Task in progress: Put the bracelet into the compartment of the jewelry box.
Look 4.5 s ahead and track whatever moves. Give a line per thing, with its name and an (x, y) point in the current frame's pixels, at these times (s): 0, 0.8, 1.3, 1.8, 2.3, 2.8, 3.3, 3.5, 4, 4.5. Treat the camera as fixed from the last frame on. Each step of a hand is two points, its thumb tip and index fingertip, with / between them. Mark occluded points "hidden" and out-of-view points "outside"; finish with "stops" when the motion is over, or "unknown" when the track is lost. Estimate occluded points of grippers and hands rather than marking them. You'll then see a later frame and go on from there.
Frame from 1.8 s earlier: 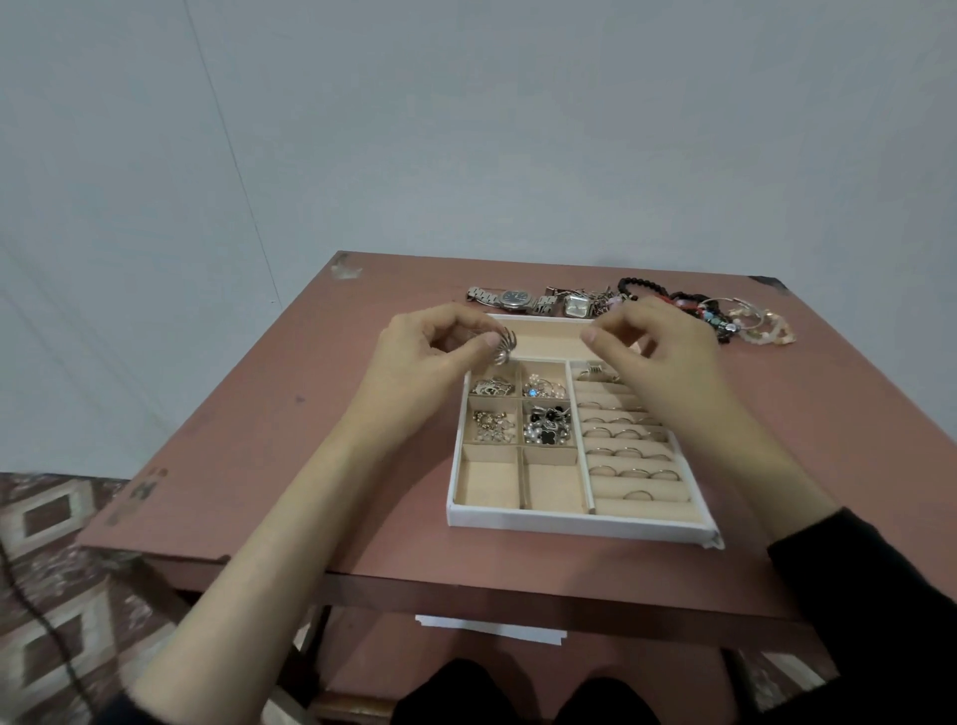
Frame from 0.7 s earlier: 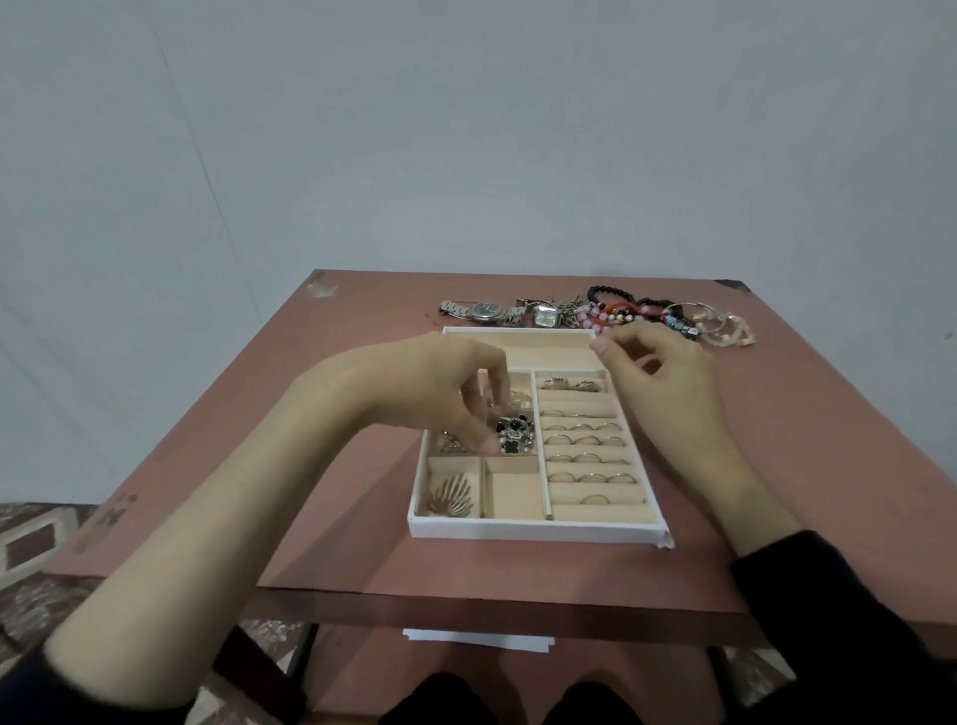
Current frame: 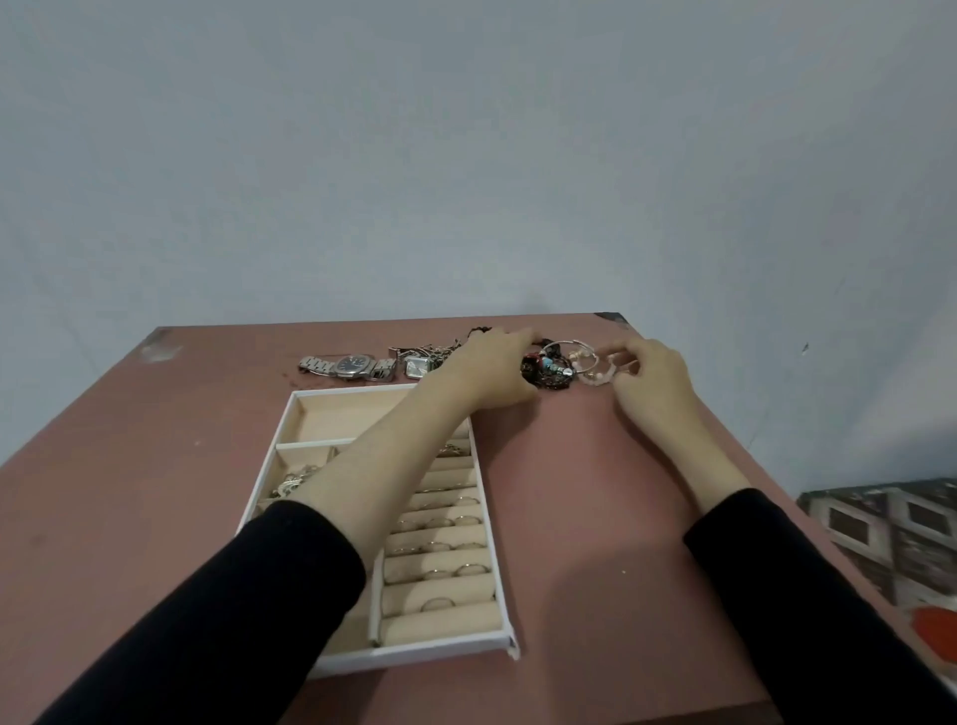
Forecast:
silver shell-shaped jewelry piece: hidden hidden (507, 378) (505, 379) (511, 386) (461, 371) (301, 543) (275, 607) (264, 624) (259, 621)
silver bangle with blue charms: (567, 357) (578, 358) (568, 413) (573, 426) (570, 433) stops
left hand: (534, 390)/(537, 340) (516, 407)/(533, 411) (496, 373)/(503, 358) (490, 370)/(511, 364) (516, 399)/(512, 379) (479, 387)/(472, 353) (309, 578)/(307, 528) (284, 639)/(283, 592) (261, 621)/(288, 595) (375, 487)/(396, 476)
right hand: (612, 372)/(589, 354) (588, 349)/(583, 347) (575, 382)/(559, 374) (592, 402)/(555, 399) (597, 386)/(559, 390) (541, 388)/(506, 386) (398, 466)/(355, 475) (394, 468)/(346, 477) (394, 470)/(350, 479) (454, 442)/(413, 443)

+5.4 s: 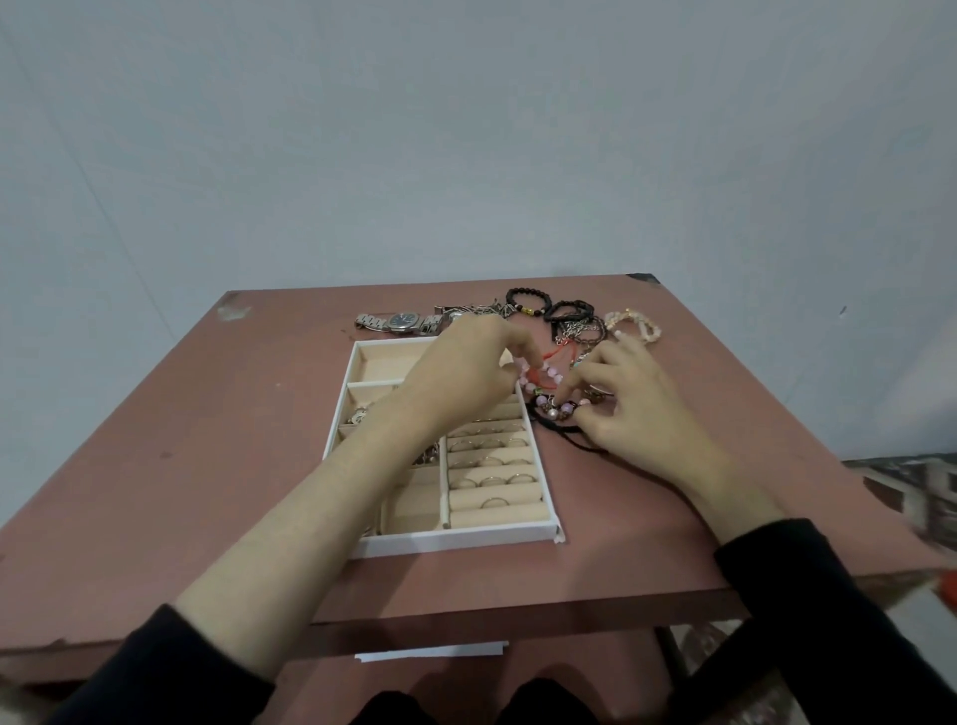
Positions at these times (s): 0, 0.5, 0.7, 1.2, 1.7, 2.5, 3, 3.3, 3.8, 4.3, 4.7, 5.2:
peach and gold bead bracelet: (632, 323) (632, 323) (632, 323) (635, 328) (681, 291) (520, 298) (404, 435) (399, 467) (391, 378) (405, 379) (421, 404) (403, 405)
white bead bracelet: (636, 332) (636, 332) (636, 332) (636, 332) (646, 336) (465, 280) (363, 369) (344, 369) (332, 361) stops
left hand: (518, 355)/(543, 357) (554, 364)/(563, 366) (551, 357)/(571, 359) (568, 340)/(591, 346) (652, 350)/(628, 339) (455, 242)/(459, 246) (346, 325)/(351, 325) (312, 329)/(318, 328) (293, 323)/(303, 324) stops
right hand: (580, 406)/(556, 406) (635, 340)/(622, 342) (655, 341)/(630, 338) (630, 328)/(637, 332) (696, 262)/(697, 269) (533, 255)/(526, 260) (409, 396)/(395, 396) (399, 423)/(385, 427) (403, 343)/(388, 340) (411, 334)/(398, 340) (416, 383)/(410, 391) (411, 403)/(392, 384)

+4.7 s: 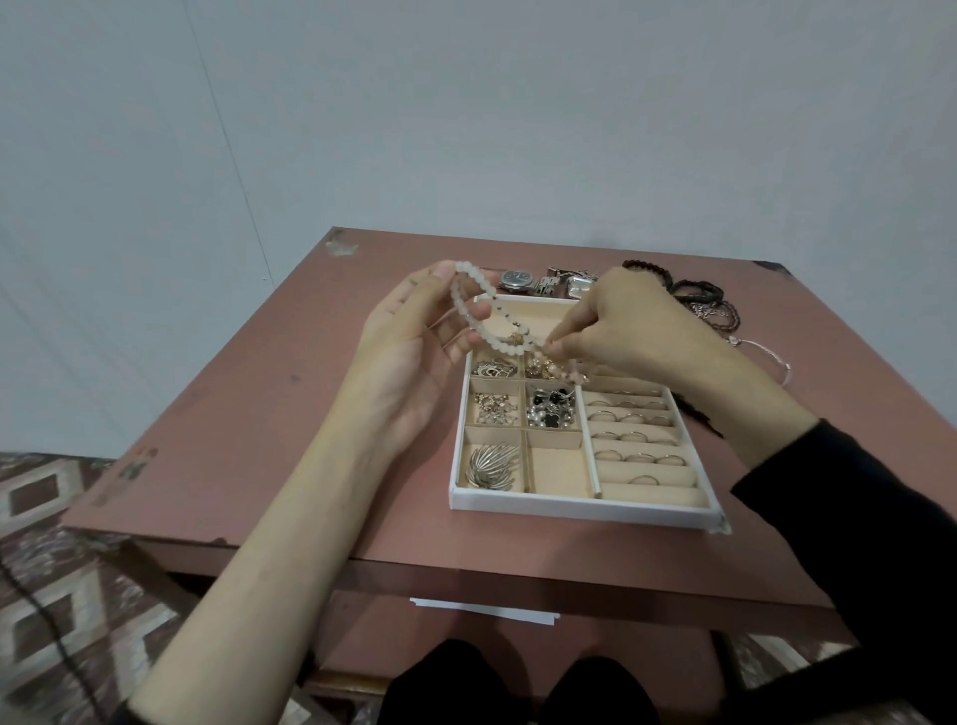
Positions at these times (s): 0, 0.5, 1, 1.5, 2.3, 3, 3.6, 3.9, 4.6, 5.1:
peach and gold bead bracelet: (561, 366) (551, 364) (557, 351) (542, 360) (543, 366) (541, 364) (545, 367) stops
white bead bracelet: (490, 308) (490, 309) (489, 309) (491, 311) (489, 311) (488, 310) (487, 311) (482, 310) (512, 359) (513, 363)
left hand: (454, 262)/(471, 268) (454, 262)/(469, 267) (452, 265)/(465, 266) (453, 267)/(466, 267) (453, 266)/(465, 269) (453, 266)/(465, 269) (452, 267)/(462, 269) (448, 267)/(456, 271) (513, 347)/(509, 344) (489, 345)/(523, 321)
right hand: (554, 344)/(545, 351) (557, 363)/(534, 341) (573, 353)/(539, 336) (536, 336)/(506, 327) (555, 366)/(544, 376) (538, 356)/(532, 358) (547, 357)/(535, 355) (565, 312)/(552, 307) (602, 294)/(589, 292) (600, 295)/(586, 295)

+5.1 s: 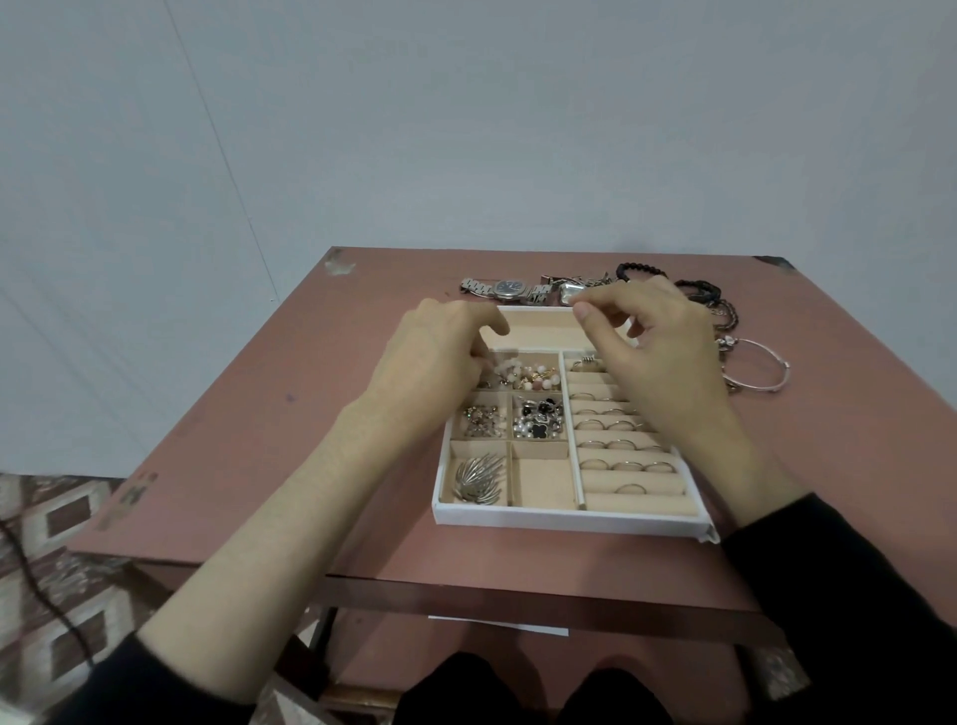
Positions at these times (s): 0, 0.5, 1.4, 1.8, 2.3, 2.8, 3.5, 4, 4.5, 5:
silver chain bracelet with black plate: (698, 314) (698, 314) (698, 314) (698, 314) (698, 314) (698, 314) (695, 312) (720, 226) (709, 162) (575, 276)
left hand: (477, 357)/(509, 332) (518, 362)/(525, 363) (485, 371)/(487, 360) (481, 372)/(490, 365) (524, 320)/(535, 322) (702, 290)/(703, 295) (696, 292)/(686, 297) (724, 154)/(732, 166) (718, 48)/(725, 67) (611, 149)/(615, 174)
right hand: (581, 303)/(568, 303) (580, 303)/(566, 300) (568, 370)/(534, 384) (568, 374)/(534, 386) (578, 351)/(541, 355) (784, 290)/(755, 271) (789, 292)/(765, 275) (779, 296)/(754, 277) (726, 297)/(709, 249) (631, 366)/(606, 342)

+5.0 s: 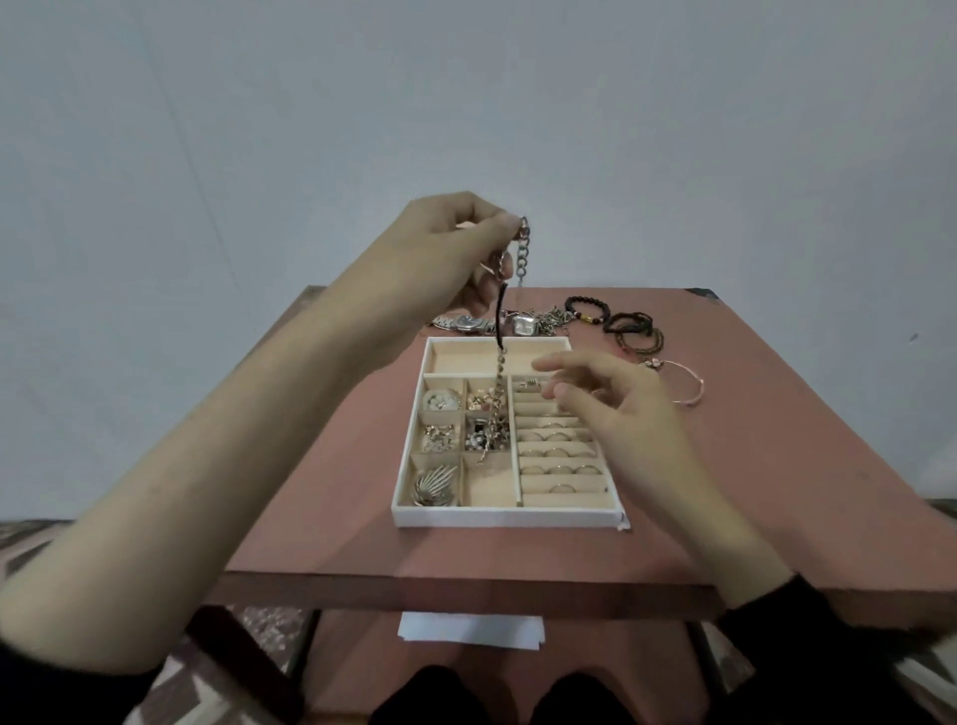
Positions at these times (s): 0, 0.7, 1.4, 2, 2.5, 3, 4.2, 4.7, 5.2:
silver chain bracelet with black plate: (501, 314) (480, 469) (488, 479) (487, 487) stops
gold chain bracelet: hidden hidden hidden hidden hidden hidden (631, 305) (569, 304) (502, 371)
brown bead bracelet: (640, 341) (640, 341) (640, 341) (640, 341) (640, 341) (640, 341) (640, 341) (629, 333) (592, 325)
left hand: (518, 219)/(521, 237) (495, 412)/(493, 432) (496, 459)/(500, 439) (499, 460)/(495, 465) (523, 428)/(537, 440) (622, 373)/(634, 377) (627, 262)/(633, 272) (565, 254)/(563, 261) (502, 327)/(502, 339)
right hand: (556, 386)/(532, 366) (622, 385)/(604, 364) (610, 388)/(586, 372) (609, 383)/(586, 372) (712, 361)/(700, 330) (665, 402)/(669, 404) (672, 364)/(675, 375) (642, 335)/(647, 339) (608, 298)/(608, 298)

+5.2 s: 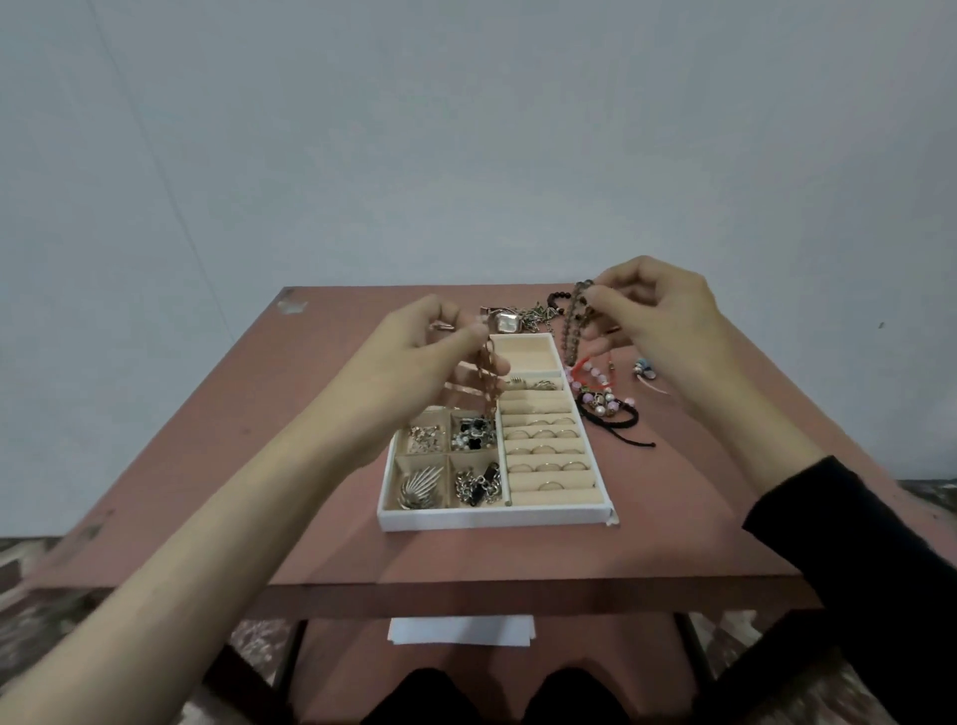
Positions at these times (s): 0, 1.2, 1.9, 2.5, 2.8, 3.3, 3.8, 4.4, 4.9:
gold chain bracelet: (487, 369) (481, 487) stops
brown bead bracelet: (576, 320) (414, 445) (401, 480) (413, 496) (412, 483) (409, 485) (419, 490) stops
left hand: (486, 324)/(487, 336) (371, 388)/(382, 375) (361, 388)/(369, 377) (363, 389)/(374, 381) (365, 388)/(375, 382) (369, 394)/(383, 386) (407, 376)/(422, 378) (529, 318)/(539, 327) (553, 311)/(568, 311)
right hand: (591, 293)/(592, 293) (425, 407)/(424, 408) (414, 485)/(404, 497) (387, 485)/(392, 485) (410, 485)/(412, 501) (405, 491)/(438, 514) (453, 423)/(436, 429) (626, 326)/(606, 320) (628, 308)/(628, 314)

